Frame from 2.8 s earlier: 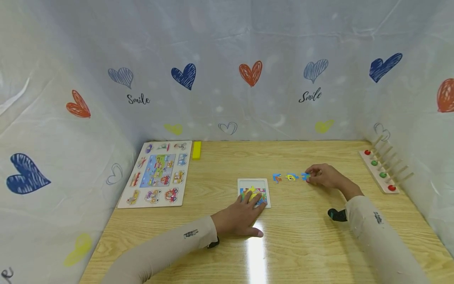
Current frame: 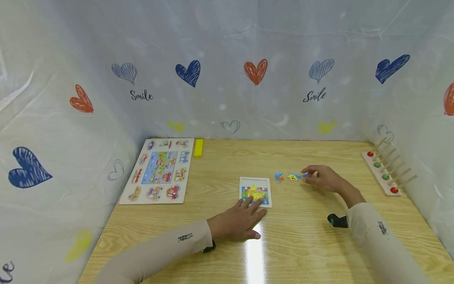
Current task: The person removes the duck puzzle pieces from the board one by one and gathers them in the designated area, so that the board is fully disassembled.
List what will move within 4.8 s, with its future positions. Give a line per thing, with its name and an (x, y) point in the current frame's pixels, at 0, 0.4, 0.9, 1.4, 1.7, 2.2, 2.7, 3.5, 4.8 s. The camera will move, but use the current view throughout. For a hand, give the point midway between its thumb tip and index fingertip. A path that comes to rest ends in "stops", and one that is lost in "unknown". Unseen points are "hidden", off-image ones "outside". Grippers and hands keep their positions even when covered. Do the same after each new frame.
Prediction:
blue and orange puzzle piece: (245, 190) (245, 190) (245, 190) (245, 190) (245, 190) (245, 190) (245, 190) (246, 188) (252, 183)
right hand: (302, 177) (280, 179) (257, 185) (256, 187) (256, 187) (252, 189) (250, 191) (250, 191) (252, 185)

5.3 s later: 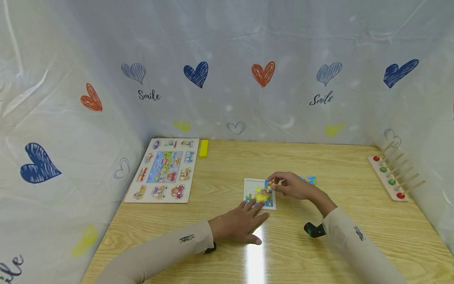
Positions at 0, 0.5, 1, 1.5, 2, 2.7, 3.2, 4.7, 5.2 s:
blue and orange puzzle piece: (270, 184) (285, 188) (288, 192) stops
right hand: (268, 185) (285, 190) (287, 194) (286, 195) (286, 195) (286, 194) (282, 194) (260, 191) (260, 192)

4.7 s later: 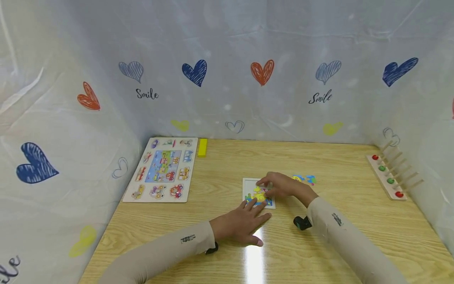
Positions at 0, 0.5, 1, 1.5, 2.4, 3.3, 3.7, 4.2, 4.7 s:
yellow puzzle piece: (258, 191) (258, 191) (258, 190) (259, 189) (274, 191) (295, 191) (300, 192) stops
right hand: (259, 190) (259, 191) (258, 190) (256, 190) (271, 187) (292, 187) (299, 187) (298, 189) (300, 191)

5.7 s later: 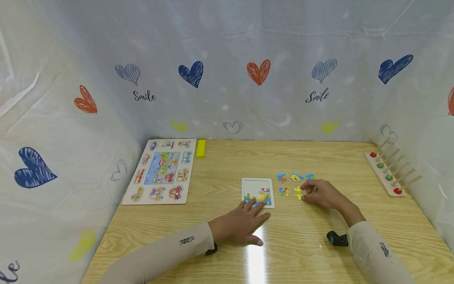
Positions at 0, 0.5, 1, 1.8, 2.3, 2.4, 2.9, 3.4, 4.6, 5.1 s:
pink multicolored puzzle piece: (265, 191) (265, 191) (265, 191) (265, 191) (265, 191) (265, 190) (265, 190) (265, 192) (279, 189) (291, 187)
right hand: (300, 193) (301, 193) (285, 191) (269, 194) (269, 193) (269, 193) (268, 192) (265, 193) (278, 188) (289, 187)

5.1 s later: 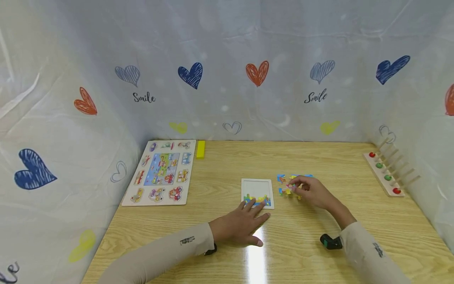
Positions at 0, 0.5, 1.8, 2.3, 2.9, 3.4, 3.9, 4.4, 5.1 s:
pink multicolored puzzle piece: (291, 188) (307, 188) (313, 194) stops
right hand: (289, 188) (303, 187) (314, 196) (315, 196) (316, 196) (312, 194) (283, 200) (269, 204) (268, 205)

